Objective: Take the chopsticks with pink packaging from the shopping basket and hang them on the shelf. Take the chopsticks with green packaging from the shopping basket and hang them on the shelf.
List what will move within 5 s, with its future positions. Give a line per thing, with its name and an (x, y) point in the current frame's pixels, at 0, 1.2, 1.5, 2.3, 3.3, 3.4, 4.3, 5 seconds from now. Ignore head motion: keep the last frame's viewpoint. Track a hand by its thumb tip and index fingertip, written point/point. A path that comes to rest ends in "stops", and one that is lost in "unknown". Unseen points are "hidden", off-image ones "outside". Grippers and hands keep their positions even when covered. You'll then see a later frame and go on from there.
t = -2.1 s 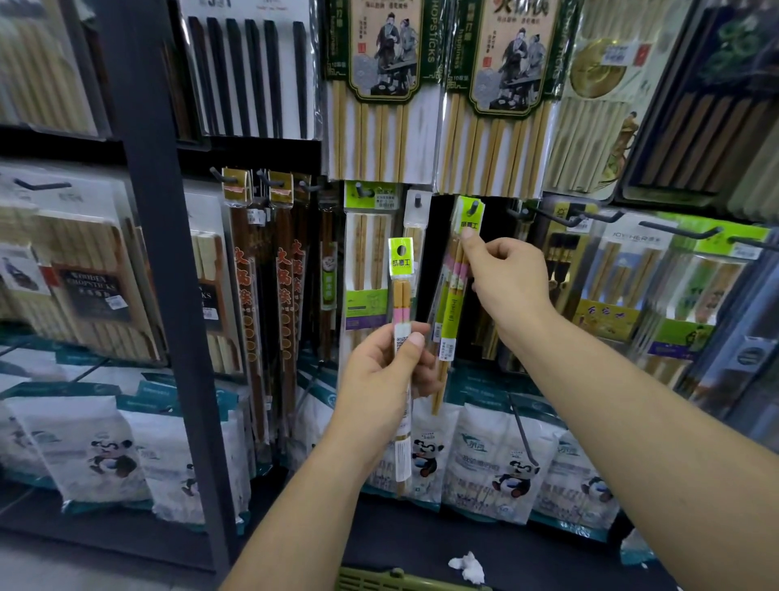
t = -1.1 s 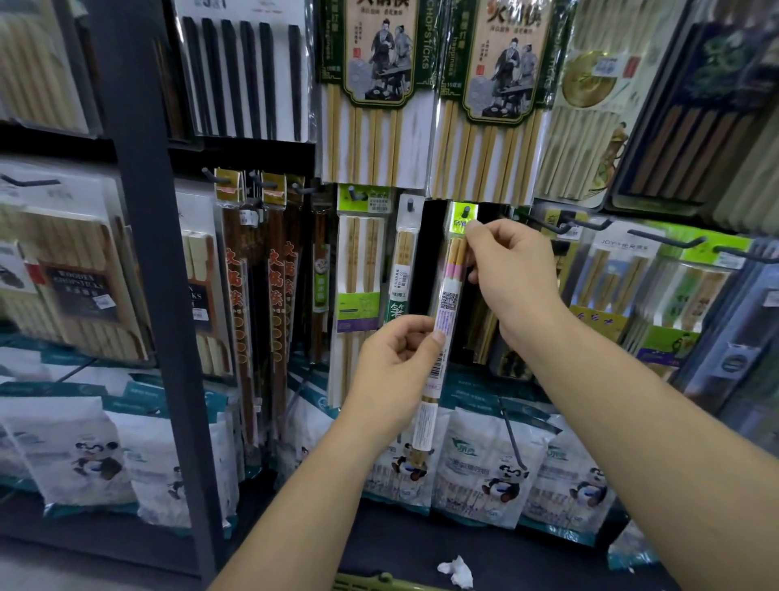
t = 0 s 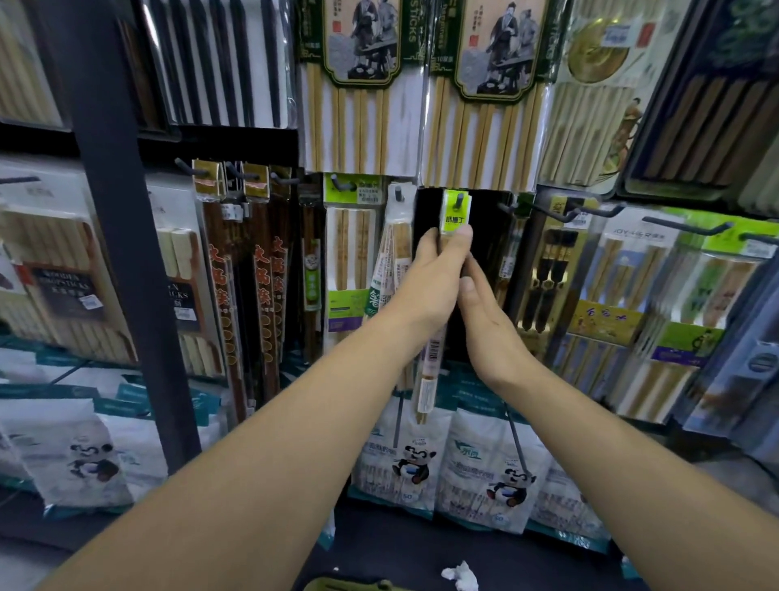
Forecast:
left hand: (464, 230)/(444, 231) (435, 425)/(412, 396) (336, 585)/(340, 578) outside outside outside outside outside
right hand: (463, 271)/(467, 247) (468, 395)/(465, 366) outside outside outside outside outside outside

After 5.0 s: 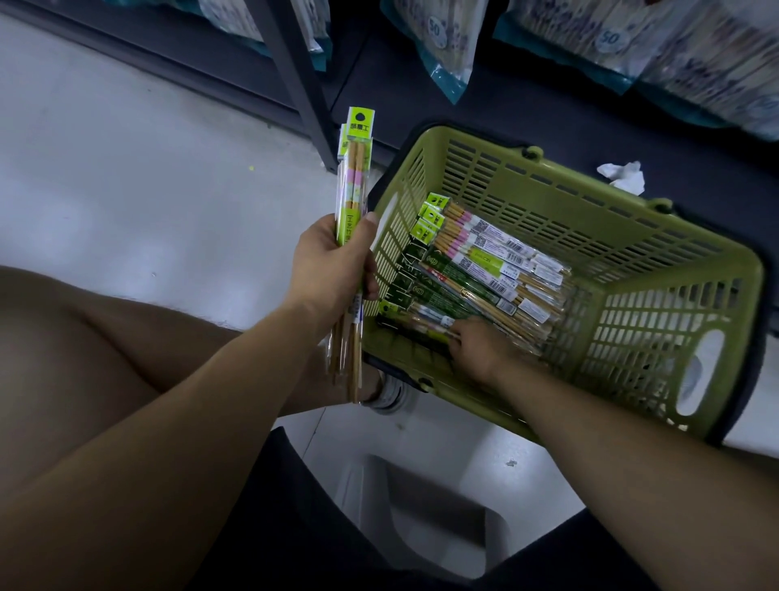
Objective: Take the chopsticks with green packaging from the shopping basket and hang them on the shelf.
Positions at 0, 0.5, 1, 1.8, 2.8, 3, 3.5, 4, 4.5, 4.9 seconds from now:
pink-banded chopstick pack: hidden hidden hidden hidden (494, 255) (493, 243) (541, 207) hidden hidden hidden
pink-banded chopstick pack: (351, 250) (350, 248) (388, 277) (371, 247) (371, 251) (384, 254) (482, 200) hidden hidden hidden
left hand: (371, 216)/(366, 236) (372, 217)/(367, 237) (432, 240)/(412, 246) (394, 214)/(388, 212) (397, 220)/(386, 218) (407, 226)/(400, 224) (558, 151)/(543, 138) unknown
right hand: (449, 338)/(450, 339) (456, 357)/(456, 352) (450, 264)/(455, 270) (484, 272)/(483, 265) (494, 277)/(500, 271) (488, 267)/(504, 273) (513, 210)/(552, 219) unknown

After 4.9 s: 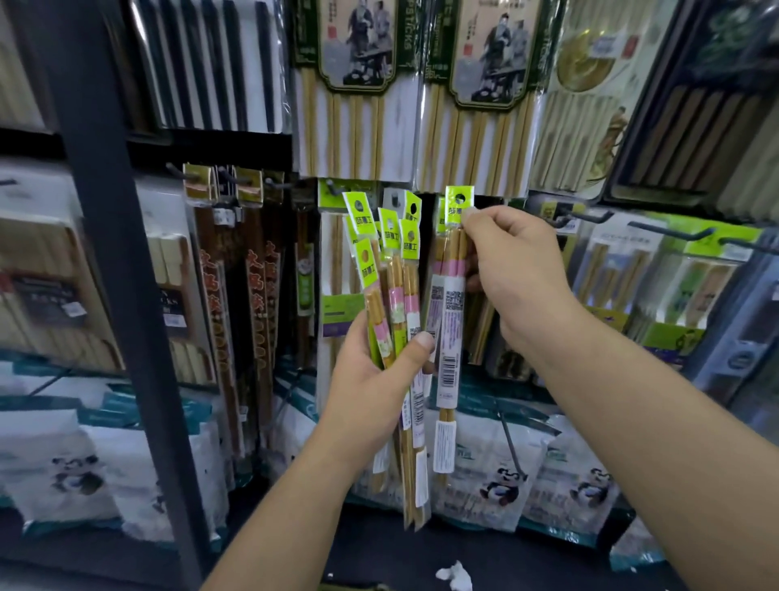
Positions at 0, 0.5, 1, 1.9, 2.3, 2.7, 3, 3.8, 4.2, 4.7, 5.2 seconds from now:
pink-banded chopstick pack: (415, 363) (417, 356) (423, 372) (443, 326) (429, 317) (429, 317) (429, 317) (429, 317) (429, 317) hidden hidden
pink-banded chopstick pack: hidden hidden hidden (388, 319) (403, 330) (412, 327) (414, 331) (444, 343) (475, 347) (435, 332) (430, 327)
pink-banded chopstick pack: hidden hidden hidden (384, 363) (392, 374) (378, 372) (369, 375) (345, 377) (362, 391) (356, 389) (378, 388)
pink-banded chopstick pack: (389, 372) (390, 366) (391, 378) (374, 382) (379, 387) (367, 384) (359, 386) (340, 382) (345, 387) (353, 393) (363, 401)
pink-banded chopstick pack: (381, 341) (381, 338) (386, 348) (363, 351) (369, 349) (353, 352) (346, 363) (327, 364) (346, 378) (342, 376) (347, 369)
left hand: (425, 334)/(416, 316) (424, 323)/(412, 301) (431, 338)/(416, 305) (403, 345)/(399, 334) (416, 354)/(416, 349) (400, 336)/(397, 340) (382, 333)/(380, 345) (351, 334)/(352, 354) (383, 348)/(377, 367) (375, 322)/(371, 360) (380, 317)/(396, 341)
right hand: (467, 210)/(453, 241) (459, 223)/(444, 250) (416, 259)/(423, 272) (460, 230)/(462, 264) (417, 250)/(414, 264) (436, 244)/(437, 256) (445, 231)/(441, 246) (486, 238)/(484, 244) (471, 216)/(455, 237) (462, 215)/(474, 258) (395, 267)/(399, 286)

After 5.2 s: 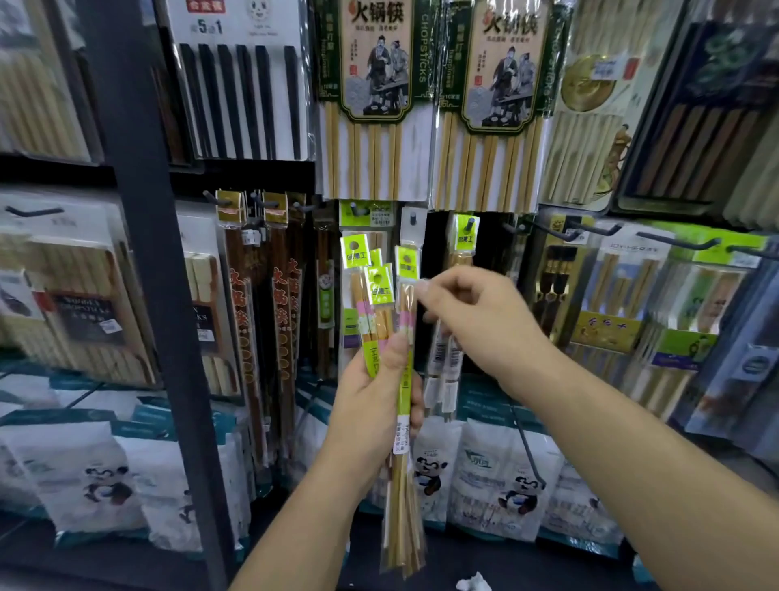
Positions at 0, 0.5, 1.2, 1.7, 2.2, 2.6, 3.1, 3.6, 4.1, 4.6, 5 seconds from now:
pink-banded chopstick pack: (403, 396) (433, 368) (471, 356) (443, 335) hidden hidden hidden hidden hidden hidden hidden
pink-banded chopstick pack: (389, 408) (393, 405) (389, 406) (408, 402) (449, 343) (454, 352) (471, 339) (451, 337) hidden hidden hidden
pink-banded chopstick pack: hidden hidden hidden hidden hidden (400, 397) (406, 396) (421, 392) (461, 347) (458, 329) (458, 339)
pink-banded chopstick pack: hidden hidden hidden hidden hidden hidden hidden (405, 386) (398, 387) (403, 387) (433, 363)
pink-banded chopstick pack: (374, 378) (370, 380) (372, 376) (388, 360) (384, 367) (386, 376) (386, 379) (395, 374) (386, 375) (390, 378) (401, 375)
left hand: (404, 329)/(418, 351) (397, 336)/(414, 355) (400, 326)/(398, 362) (408, 326)/(417, 345) (398, 340)/(414, 358) (405, 344)/(417, 336) (407, 348)/(419, 349) (421, 343)/(435, 335) (405, 346)/(425, 349) (407, 344)/(413, 342) (419, 348)/(435, 340)
right hand: (415, 281)/(419, 299) (429, 284)/(435, 279) (476, 234)/(487, 273) (425, 274)/(430, 296) (480, 234)/(466, 259) (472, 245)/(465, 273) (476, 242)/(483, 274) (428, 286)/(423, 303) (480, 234)/(478, 264) (472, 252)/(475, 284) (462, 265)/(452, 292)

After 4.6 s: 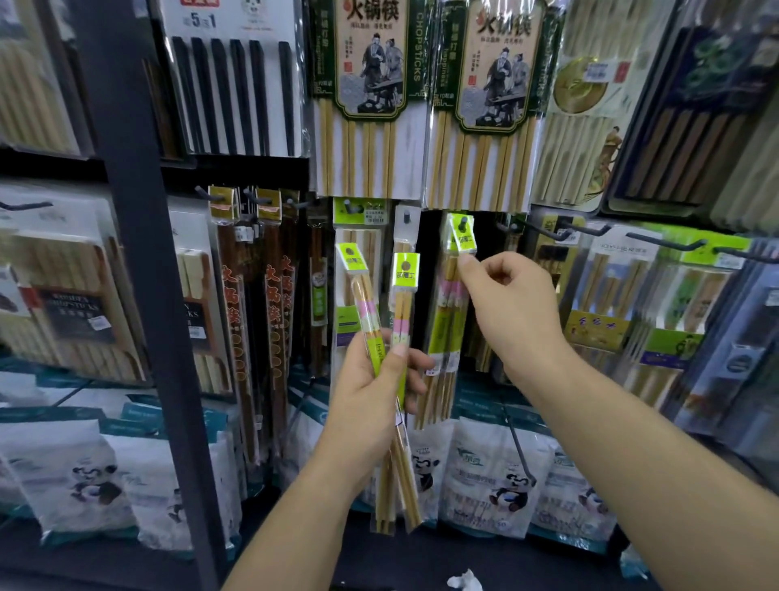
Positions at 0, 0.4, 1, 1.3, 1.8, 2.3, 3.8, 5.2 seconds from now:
pink-banded chopstick pack: (396, 384) (425, 361) (472, 349) (445, 332) hidden hidden hidden hidden
pink-banded chopstick pack: (382, 375) (393, 372) (388, 381) (396, 374) (442, 349) (452, 335) (442, 311) hidden
left hand: (400, 341)/(405, 339) (411, 346)/(427, 338) (402, 342)/(420, 362) (416, 334)/(418, 364) (456, 331)/(460, 349) (452, 344)/(442, 318) (457, 243)/(443, 244) outside
right hand: (465, 251)/(467, 282) (454, 263)/(444, 290) (472, 235)/(480, 278) (474, 247)/(476, 281) (471, 232)/(466, 260) (476, 240)/(475, 277) (460, 262)/(449, 250) outside

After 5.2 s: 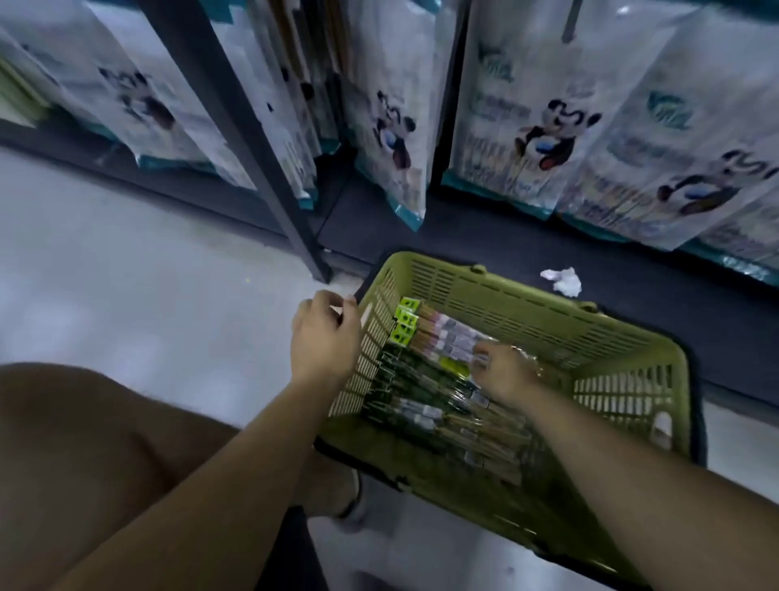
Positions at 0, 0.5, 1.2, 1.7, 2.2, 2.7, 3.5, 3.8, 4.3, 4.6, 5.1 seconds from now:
pair of pink-banded chopstick packs: (460, 366) (458, 362) (465, 361) (469, 351) (375, 337) (353, 330) (357, 336) (363, 348) (365, 347) (355, 336) (353, 329)
pair of pink-banded chopstick packs: hidden hidden hidden (466, 360) (466, 360) (465, 354) (468, 356) (409, 347) (379, 360) (367, 348) (366, 338)
left hand: (347, 298)/(345, 309) (341, 308)/(352, 345) (343, 308)/(353, 340) (348, 324)/(330, 317) (372, 305)/(383, 319) (366, 313)/(365, 323) (365, 331)/(365, 329) (384, 311)/(385, 319) (390, 327)/(393, 326) (378, 325)/(376, 323) (376, 322)/(376, 317)
right hand: (469, 364)/(473, 352) (460, 373)/(469, 353) (467, 372)/(474, 362) (461, 362)/(472, 366) (379, 354)/(379, 363) (463, 354)/(470, 340) (468, 358)/(478, 358) (396, 347)/(403, 343) (386, 342)/(392, 353) (460, 345)/(461, 325) (471, 354)/(471, 332)

